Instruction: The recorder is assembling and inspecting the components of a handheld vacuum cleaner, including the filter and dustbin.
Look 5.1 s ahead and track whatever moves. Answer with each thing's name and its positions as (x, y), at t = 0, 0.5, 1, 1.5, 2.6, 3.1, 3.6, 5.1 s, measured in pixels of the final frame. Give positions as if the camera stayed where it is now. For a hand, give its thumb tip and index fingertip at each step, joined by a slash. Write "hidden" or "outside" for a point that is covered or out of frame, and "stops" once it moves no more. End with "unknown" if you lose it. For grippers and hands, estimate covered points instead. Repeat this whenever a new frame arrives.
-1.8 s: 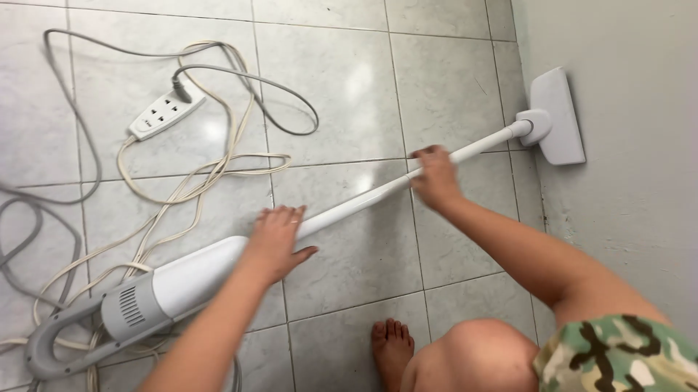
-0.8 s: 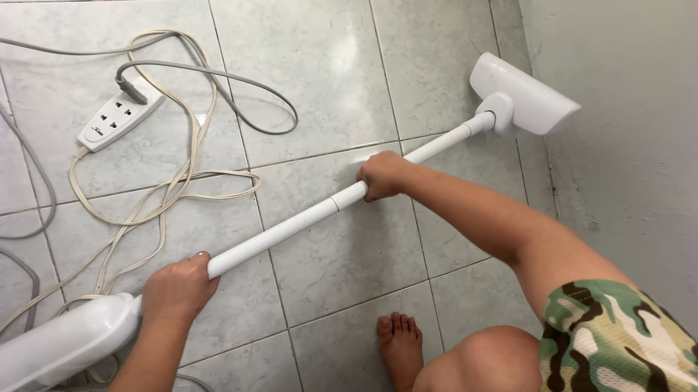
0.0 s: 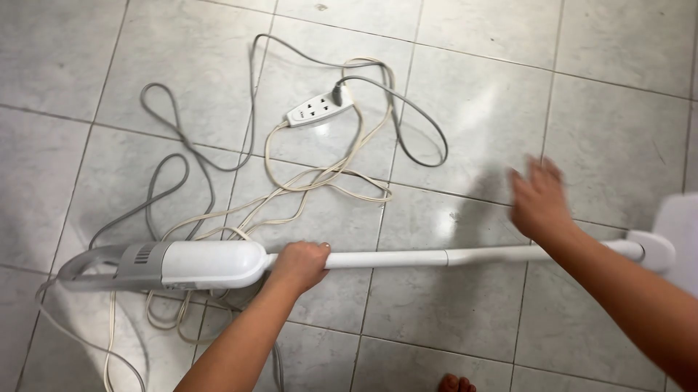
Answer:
white vacuum dustbin with wand and floor head: (216, 264) (231, 263) (229, 251) (229, 251) (229, 251) (219, 279) hidden hidden
grey vacuum motor unit with loop handle: (115, 268) (131, 258) (130, 245) (130, 245) (130, 245) (76, 271) hidden hidden
white power strip with cream cord: (318, 107) (323, 117) (345, 187) (349, 184) (279, 139) stops
grey vacuum power cord with plug: (218, 166) (241, 159) (228, 160) (219, 168) (151, 78) stops
left hand: (326, 267)/(322, 257) (357, 284)/(336, 253) (345, 204)/(332, 180) (348, 203)/(335, 178) (63, 253)/(30, 270) outside/(27, 269) unknown
right hand: (525, 198)/(514, 168) (345, 101)/(352, 98) (361, 181)/(358, 175) (356, 187)/(352, 180) (265, 157)/(250, 134) (286, 163)/(270, 145) unknown

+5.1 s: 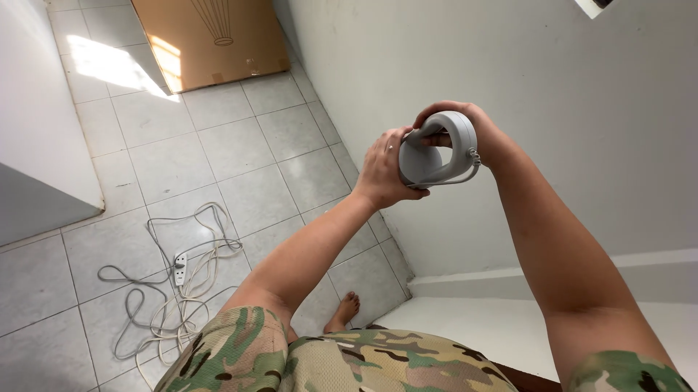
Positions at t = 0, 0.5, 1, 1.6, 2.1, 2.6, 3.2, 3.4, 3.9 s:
white vacuum dustbin with wand and floor head: (401, 163) (394, 169) (398, 159) (408, 157) (405, 154) (405, 153) (390, 142) (365, 164) (362, 190)
grey vacuum motor unit with loop handle: (438, 150) (442, 117) (440, 118) (460, 117) (457, 113) (454, 112) (430, 115) (401, 118) (388, 153)
left hand: (426, 194)/(412, 129) (440, 167)/(417, 99) (425, 182)/(403, 109) (437, 161)/(417, 123) (431, 157)/(413, 118) (429, 157)/(410, 120) (415, 162)/(397, 116) (389, 183)/(373, 110) (382, 200)/(378, 143)
right hand: (421, 143)/(416, 127) (451, 86)/(449, 75) (464, 70)/(446, 56) (493, 73)/(493, 60) (486, 69)/(488, 55) (479, 71)/(479, 58) (467, 59)/(469, 51) (425, 66)/(424, 55) (404, 154)/(365, 135)

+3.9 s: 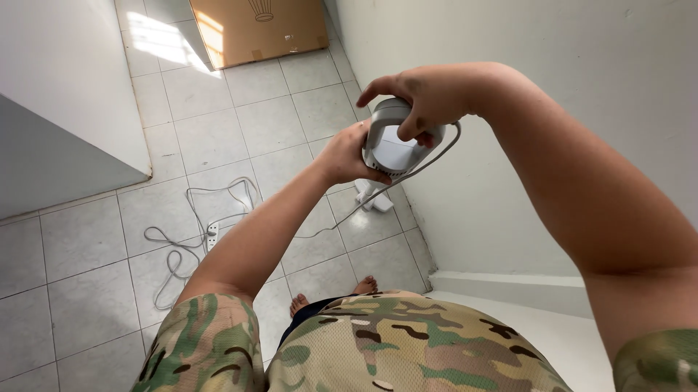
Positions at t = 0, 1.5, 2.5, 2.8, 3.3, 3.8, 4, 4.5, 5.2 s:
white vacuum dustbin with wand and floor head: (374, 174) (430, 125) (422, 128) (416, 123) (413, 143) (385, 108) (382, 116) (375, 126) (378, 121)
grey vacuum motor unit with loop handle: (397, 137) (474, 96) (473, 88) (462, 81) (457, 94) (506, 63) (437, 82) (402, 100) (394, 102)
round black vacuum filter: hidden hidden hidden hidden hidden (383, 109) (381, 118) (374, 127) (377, 131)
grey vacuum power cord with plug: (178, 245) (468, 139) (221, 118) (221, 118) (221, 118) (404, 152) (361, 177) (213, 184) (213, 184)
left hand: (388, 186)/(389, 126) (435, 126)/(466, 89) (429, 167)/(443, 122) (423, 167)/(433, 122) (417, 166)/(432, 122) (386, 139)/(385, 88) (388, 147)/(379, 95) (377, 123)/(355, 96) (360, 149)/(359, 145)
right hand: (403, 138)/(366, 115) (480, 89)/(508, 63) (487, 50)/(497, 68) (478, 35)/(482, 51) (479, 94)/(476, 94) (513, 65)/(529, 66) (424, 85)/(434, 88) (392, 112)/(394, 111) (386, 113)/(388, 116)

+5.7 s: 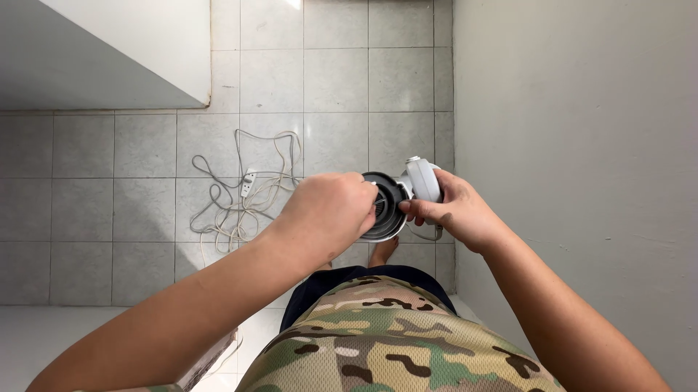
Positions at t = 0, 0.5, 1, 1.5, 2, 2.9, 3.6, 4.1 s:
white vacuum dustbin with wand and floor head: (386, 216) (381, 208) (384, 218) (382, 212) (362, 204) (376, 198) (379, 190) (383, 188)
grey vacuum motor unit with loop handle: (423, 183) (423, 194) (422, 194) (413, 197) (401, 194) (408, 191) (411, 181) (415, 174)
round black vacuum filter: (377, 205) (335, 178) (340, 193) (338, 195) (351, 194) (369, 191) (372, 180) (373, 169)
left hand: (372, 211)/(359, 208) (329, 185)/(325, 187) (336, 200)/(328, 199) (336, 204)/(327, 202) (349, 197)/(335, 197) (369, 195)/(358, 188) (359, 182)/(358, 181) (365, 168)/(359, 166)
right hand: (405, 205)/(410, 192) (408, 216)/(407, 196) (406, 217)/(406, 194) (396, 211)/(396, 196) (383, 204)/(385, 198) (408, 187)/(392, 190) (406, 176)/(397, 183) (412, 170)/(400, 176)

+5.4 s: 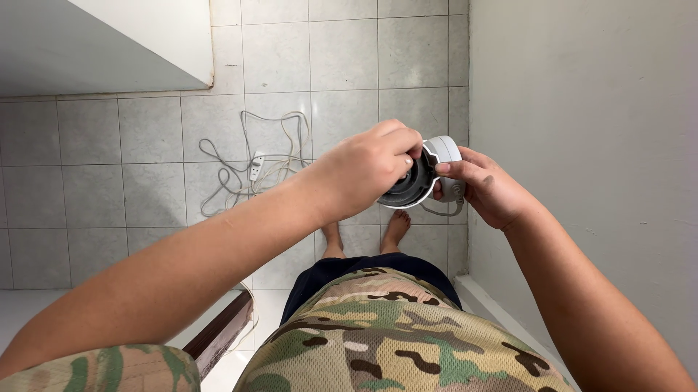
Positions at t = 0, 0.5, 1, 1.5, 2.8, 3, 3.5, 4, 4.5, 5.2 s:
white vacuum dustbin with wand and floor head: (408, 183) (409, 187) (414, 178) (416, 181) (422, 174) (425, 172) (429, 158) (461, 144) (448, 174) (449, 185)
grey vacuum motor unit with loop handle: (446, 163) (446, 165) (445, 162) (447, 164) (454, 158) (458, 157) (506, 129) (519, 139) (537, 152) (540, 166)
round black vacuum filter: (406, 176) (414, 178) (419, 173) (420, 175) (420, 176) (423, 174) (426, 161) (457, 147) hidden hidden
left hand: (400, 175)/(402, 169) (414, 174)/(408, 172) (401, 191)/(402, 177) (397, 198)/(409, 180) (393, 202)/(397, 176) (404, 201)/(403, 175) (440, 199)/(415, 124) (465, 185)/(465, 112) (457, 214)/(481, 144) (471, 217)/(498, 149)
right hand: (443, 164)/(430, 161) (445, 167)/(429, 164) (440, 164)/(428, 159) (442, 165)/(428, 157) (447, 153)/(438, 150) (451, 152)/(443, 148) (534, 112)/(531, 116) unknown

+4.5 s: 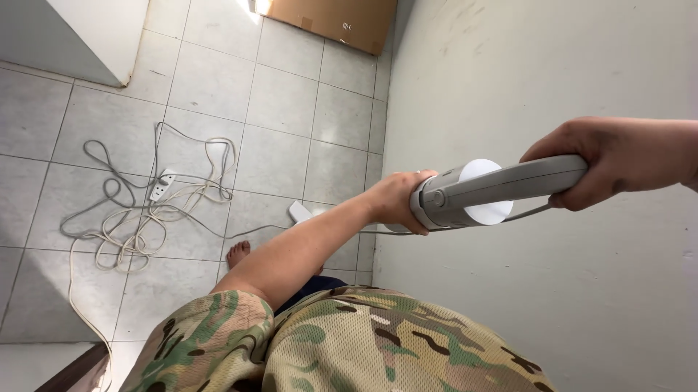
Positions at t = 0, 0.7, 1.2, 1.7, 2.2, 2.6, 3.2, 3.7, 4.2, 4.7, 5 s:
white vacuum dustbin with wand and floor head: (417, 204) (420, 212) (414, 216) (404, 217) (411, 230) (412, 219) (362, 200) (375, 188) (368, 180) (361, 154) (345, 120)
grey vacuum motor unit with loop handle: (491, 191) (493, 200) (484, 205) (475, 198) (478, 211) (480, 196) (434, 173) (449, 164) (437, 163) (427, 119) (391, 74)
left hand: (423, 235)/(442, 185) (429, 240)/(451, 191) (426, 243)/(452, 190) (433, 229)/(472, 169) (440, 242)/(476, 181) (408, 239)/(432, 164) (354, 220)/(350, 202) (348, 199)/(349, 194) (342, 188)/(344, 185) (366, 178)/(329, 129) (387, 134)/(324, 72)
right hand: (554, 213)/(526, 188) (540, 220)/(529, 197) (541, 208)/(525, 186) (528, 201)/(513, 184) (520, 208)/(514, 192) (530, 179)/(536, 166) (483, 150)/(488, 148) (506, 147)/(505, 135) (491, 160)/(483, 147) (479, 91)/(463, 78) (412, 54)/(412, 43)

